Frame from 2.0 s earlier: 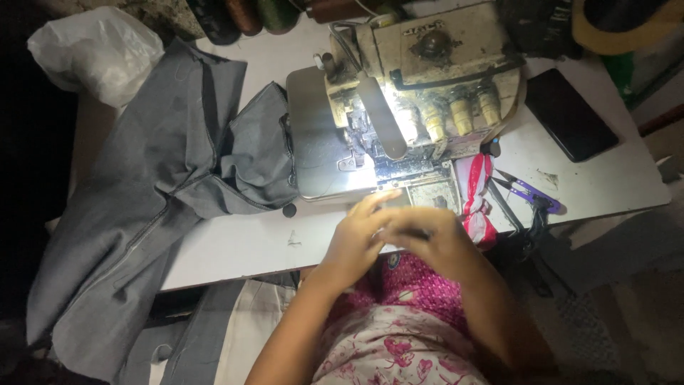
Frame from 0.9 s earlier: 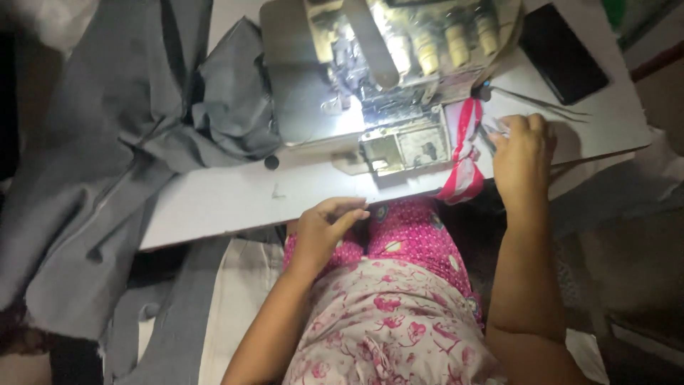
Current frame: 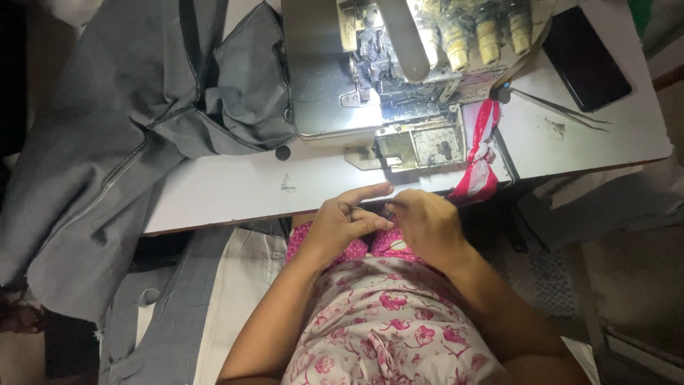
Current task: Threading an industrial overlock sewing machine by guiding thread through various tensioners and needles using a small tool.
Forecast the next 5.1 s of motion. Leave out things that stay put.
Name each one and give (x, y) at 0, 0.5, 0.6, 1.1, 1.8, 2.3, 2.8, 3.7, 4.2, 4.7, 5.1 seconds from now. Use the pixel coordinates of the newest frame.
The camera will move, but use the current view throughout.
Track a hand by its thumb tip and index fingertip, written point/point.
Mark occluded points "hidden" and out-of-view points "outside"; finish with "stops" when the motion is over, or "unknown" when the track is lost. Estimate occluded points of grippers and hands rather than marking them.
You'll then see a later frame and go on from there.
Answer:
metal tweezers: (560, 110) (543, 98) (538, 104) (556, 150) (400, 192) (366, 215) (389, 190) (441, 128) (437, 129) stops
purple thread snips: (389, 203) (520, 146) stops
left hand: (388, 224)/(385, 186) (358, 186)/(351, 173) (351, 181)/(353, 179) (330, 178)/(331, 182) (318, 178)/(321, 181) (323, 180)/(327, 183) (313, 174)/(315, 173) (288, 164)/(293, 166) stops
right hand: (394, 205)/(398, 199) (525, 115)/(530, 107) (538, 116)/(539, 106) (542, 148)/(538, 146) (378, 185)/(387, 185) (368, 217)/(355, 206) (432, 225)/(391, 198) (425, 108)/(421, 113) (417, 110)/(416, 115) stops

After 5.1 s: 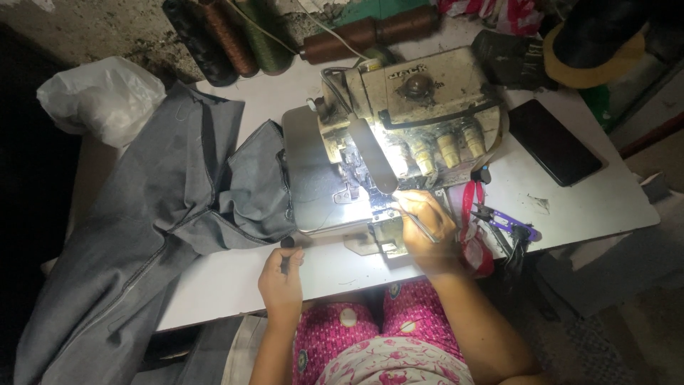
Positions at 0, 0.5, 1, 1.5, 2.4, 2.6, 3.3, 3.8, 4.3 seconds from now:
metal tweezers: (415, 221) (415, 222) (410, 224) (410, 224) (411, 224) (412, 224) (415, 226) (418, 221) (426, 230)
right hand: (398, 202)/(399, 203) (398, 202)/(397, 205) (399, 202)/(395, 208) (397, 202)/(395, 208) (396, 201)/(394, 204) (400, 201)/(396, 205) (397, 211)/(403, 210) (400, 205)/(406, 201) (408, 212)/(407, 208)

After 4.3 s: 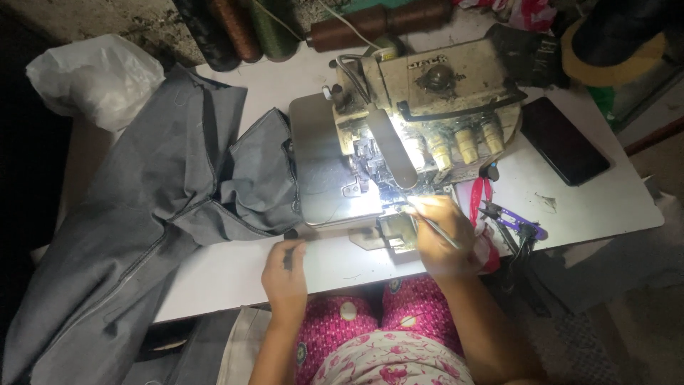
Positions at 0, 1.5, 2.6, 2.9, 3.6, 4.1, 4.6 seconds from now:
metal tweezers: (436, 227) (426, 260) (435, 208) stops
left hand: (302, 248)/(301, 245) (381, 213)/(373, 217) (332, 193)/(333, 194) (331, 194)/(332, 194) (334, 195)/(332, 192) (362, 193)/(406, 181) (356, 198)/(404, 181)
right hand: (419, 207)/(418, 204) (413, 258)/(413, 252) (411, 189)/(419, 202) stops

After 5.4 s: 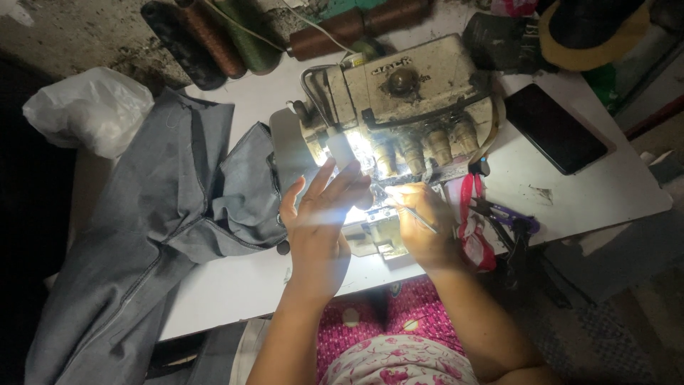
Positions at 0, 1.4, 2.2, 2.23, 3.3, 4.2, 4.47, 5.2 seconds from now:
metal tweezers: (411, 212) (403, 224) (402, 224) (402, 224) (404, 224) (405, 223) (405, 224) (410, 220)
left hand: (328, 207)/(371, 182) (291, 211)/(294, 183) (290, 213)/(308, 191) (290, 213)/(308, 191) (293, 215)/(313, 196) stops

